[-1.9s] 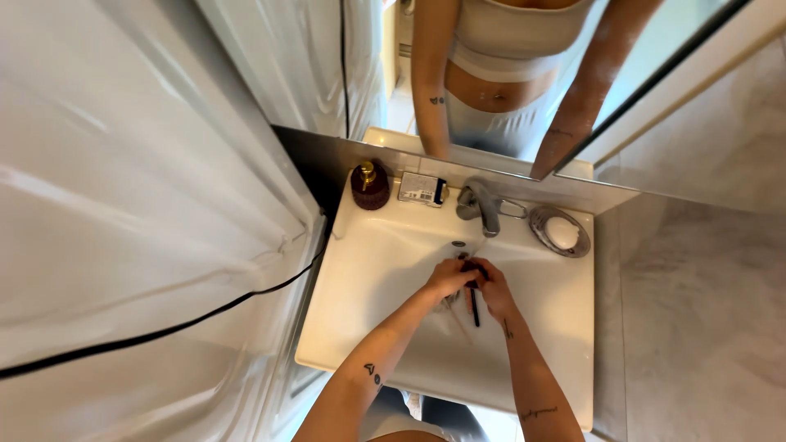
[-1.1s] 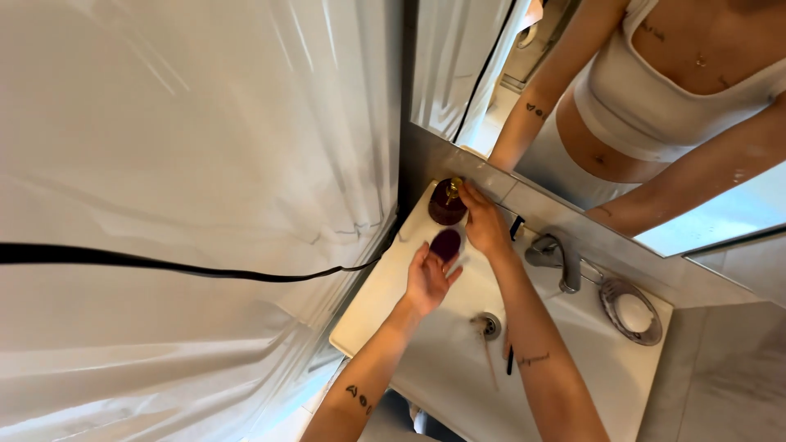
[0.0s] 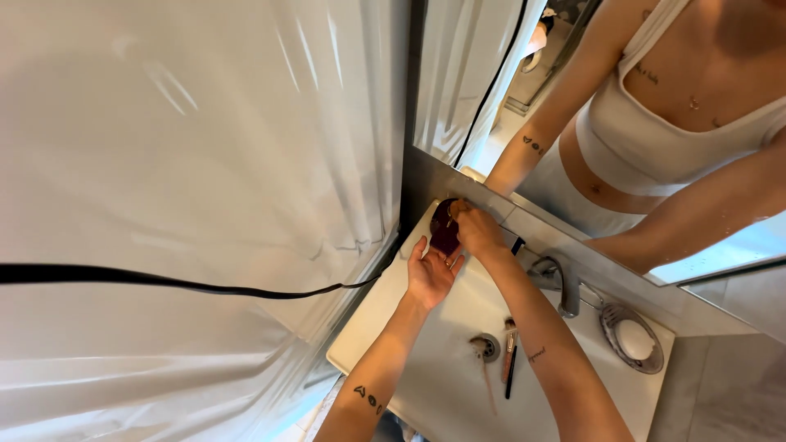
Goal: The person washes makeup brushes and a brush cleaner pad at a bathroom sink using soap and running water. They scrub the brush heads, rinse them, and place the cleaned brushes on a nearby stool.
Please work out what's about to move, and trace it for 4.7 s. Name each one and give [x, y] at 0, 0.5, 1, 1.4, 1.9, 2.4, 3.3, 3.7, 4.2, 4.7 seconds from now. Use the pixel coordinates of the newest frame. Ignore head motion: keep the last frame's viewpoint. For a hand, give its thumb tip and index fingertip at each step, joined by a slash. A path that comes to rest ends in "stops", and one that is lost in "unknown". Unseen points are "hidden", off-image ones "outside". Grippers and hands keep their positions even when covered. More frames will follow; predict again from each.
purple silicone brush cleaner pad: [445, 238] [444, 235] [444, 234] [443, 235] [447, 280] [455, 316] [467, 327] [470, 323] stops
pale pink makeup brush with light bristles: [486, 377] [486, 377] [486, 377] [486, 377] [485, 380] [491, 368] [498, 349] [486, 360] [498, 351] [497, 350]
left hand: [422, 236]/[448, 231] [419, 233]/[446, 228] [419, 233]/[447, 229] [418, 232]/[447, 230] [421, 271]/[448, 276] [430, 302]/[452, 313] [444, 308]/[472, 323] [444, 305]/[476, 318] [447, 301]/[477, 315] [451, 300]/[468, 325]
right hand: [456, 232]/[458, 218] [462, 235]/[455, 206] [462, 235]/[456, 214] [461, 226]/[464, 221] [492, 364]/[498, 365] [493, 369]/[494, 368] [502, 345]/[506, 341] [486, 350]/[489, 348] [507, 350]/[496, 347] [499, 344]/[493, 344]

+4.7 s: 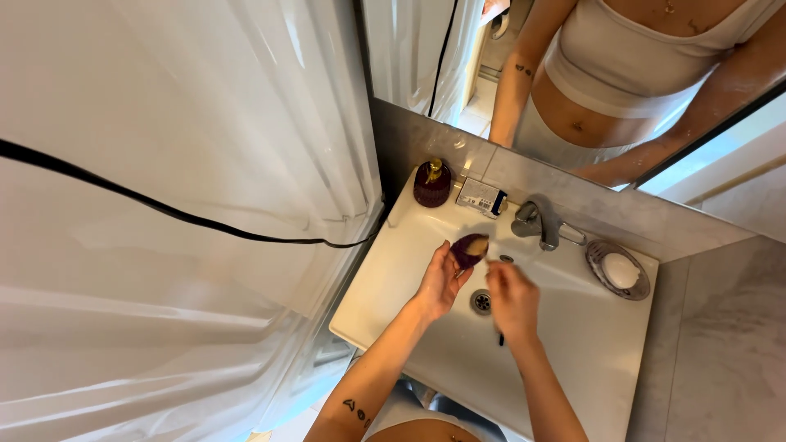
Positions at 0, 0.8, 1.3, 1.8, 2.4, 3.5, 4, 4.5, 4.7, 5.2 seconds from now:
purple silicone brush cleaner pad: [469, 250] [471, 252] [472, 256] [476, 270] [494, 295] [522, 332] [534, 350] [548, 363] [552, 373] [544, 356]
pale pink makeup brush with light bristles: [490, 262] [474, 278] [495, 265] [494, 285] [501, 342] [565, 411] [568, 431] [581, 436] [602, 430] [601, 439]
left hand: [446, 235]/[464, 255] [447, 237]/[460, 264] [447, 237]/[471, 255] [449, 254]/[482, 266] [468, 274]/[498, 291] [492, 312]/[524, 322] [505, 324]/[536, 346] [518, 340]/[518, 377] [525, 340]/[533, 379] [518, 329]/[532, 358]
right hand: [494, 269]/[488, 270] [476, 292]/[467, 287] [496, 263]/[491, 273] [502, 280]/[496, 293] [499, 334]/[495, 331] [553, 367]/[550, 374] [542, 396]/[540, 393] [546, 389]/[544, 388] [577, 384]/[569, 387] [563, 390]/[560, 386]

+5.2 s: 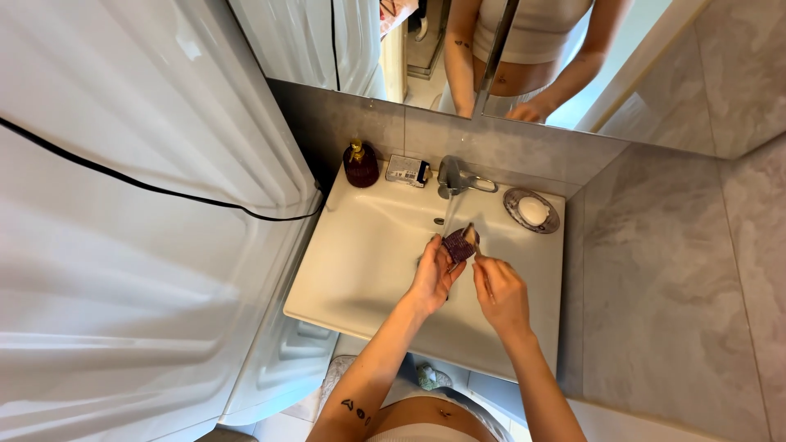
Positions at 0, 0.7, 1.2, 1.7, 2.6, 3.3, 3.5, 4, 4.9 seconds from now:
purple silicone brush cleaner pad: [461, 244] [444, 227] [432, 217] stops
pale pink makeup brush with light bristles: [478, 255] [454, 241] [440, 226] [442, 239] [462, 230] [454, 230] [436, 242] [434, 241] [432, 235]
left hand: [437, 227]/[452, 250] [420, 210]/[440, 219] [405, 201]/[436, 214] [405, 199]/[432, 212] [406, 203]/[430, 218] [404, 203]/[434, 215] [405, 206]/[434, 216] [408, 206]/[434, 219] [409, 204]/[418, 230]
right hand: [477, 266]/[475, 264] [465, 227]/[460, 243] [443, 231]/[443, 231] [451, 239]/[446, 244] [472, 231]/[467, 235] [452, 246]/[450, 238] [439, 252]/[434, 248] [434, 250]/[430, 247] [437, 239]/[432, 239]

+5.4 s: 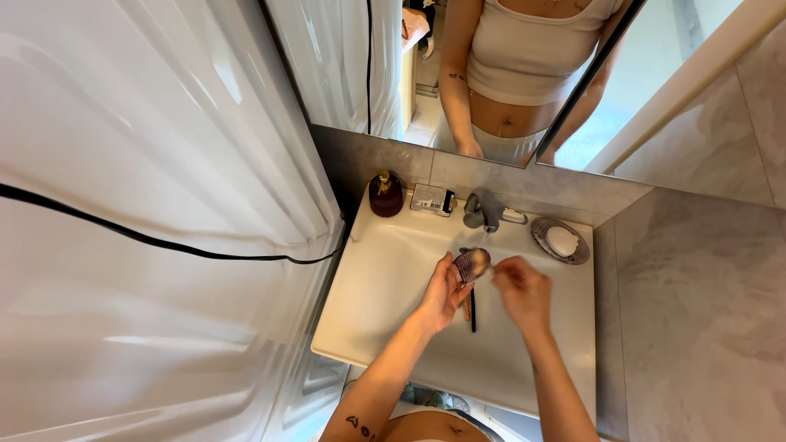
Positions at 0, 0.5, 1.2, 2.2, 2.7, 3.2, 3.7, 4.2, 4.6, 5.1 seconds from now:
purple silicone brush cleaner pad: [472, 264] [466, 262] [467, 261] [465, 260] [455, 282] [457, 267] [456, 263] [447, 316] hidden hidden
pale pink makeup brush with light bristles: [494, 270] [489, 270] [492, 278] [477, 281] [480, 286] [473, 280] [474, 284] [477, 268] [468, 275] [467, 281]
left hand: [449, 246]/[456, 274] [444, 245]/[467, 261] [444, 248]/[461, 267] [442, 250]/[465, 256] [436, 271]/[444, 279] [436, 254]/[451, 265] [437, 254]/[451, 258] [444, 301]/[440, 306] [455, 251]/[466, 257] [435, 230]/[447, 258]
right hand: [500, 276]/[496, 272] [496, 276]/[493, 275] [492, 287]/[487, 283] [482, 292]/[479, 286] [485, 289]/[480, 287] [474, 287]/[469, 282] [472, 293]/[466, 293] [505, 282]/[489, 274] [489, 291]/[482, 286] [486, 296]/[473, 281]

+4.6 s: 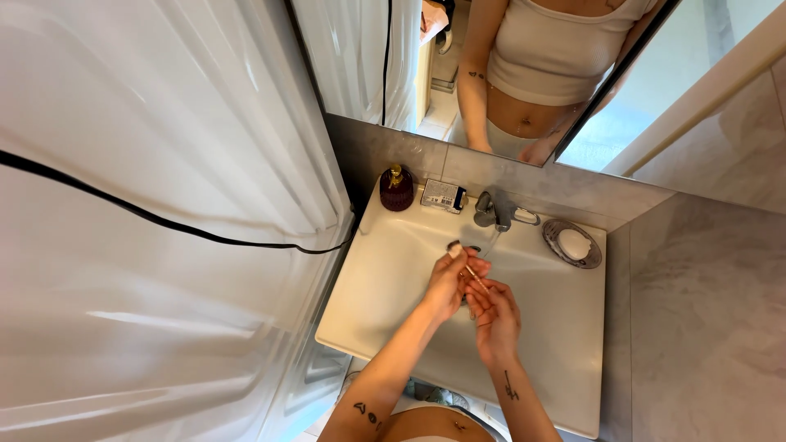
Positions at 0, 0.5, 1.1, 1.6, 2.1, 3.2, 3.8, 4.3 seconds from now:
pale pink makeup brush with light bristles: [473, 273] [472, 278] [467, 261] [471, 256] [463, 262] [491, 253] [479, 254] [470, 255]
left hand: [462, 248]/[473, 254] [442, 226]/[454, 254] [464, 226]/[475, 232] [471, 237]/[481, 246] [447, 196]/[457, 221] [483, 258]/[493, 264] [464, 263]/[467, 274] [453, 265]/[458, 274]
right hand: [494, 289]/[487, 284] [491, 294]/[478, 278] [479, 286]/[464, 286] [480, 281]/[471, 288] [470, 302]/[470, 292] [519, 224]/[496, 231] [496, 230]/[490, 235] [491, 241]/[491, 237]

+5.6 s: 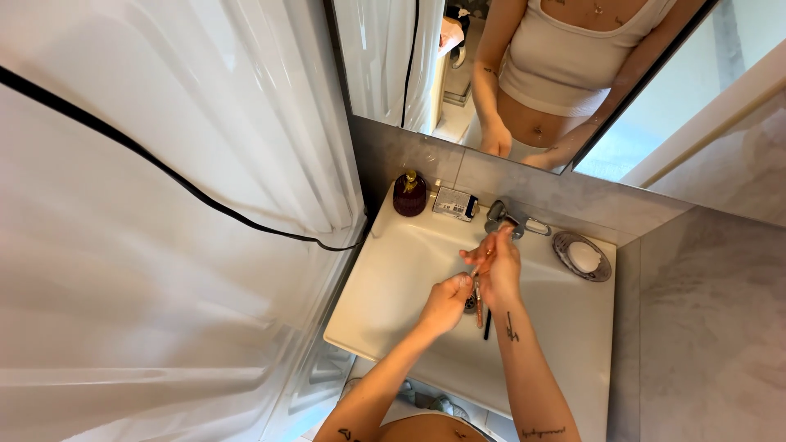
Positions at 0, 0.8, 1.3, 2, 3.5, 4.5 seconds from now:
pale pink makeup brush with light bristles: [476, 269] [467, 271] [458, 269] [475, 275] [483, 265] [488, 245]
left hand: [466, 280]/[471, 298] [460, 223]/[474, 232] [437, 204]/[434, 227] [470, 222]/[472, 252] [475, 239]/[485, 245] [487, 228]/[493, 232]
right hand: [514, 228]/[490, 247] [472, 278]/[461, 304] [471, 301]/[472, 328] [477, 306]/[477, 326] [496, 281]/[485, 289] [493, 224]/[480, 243]

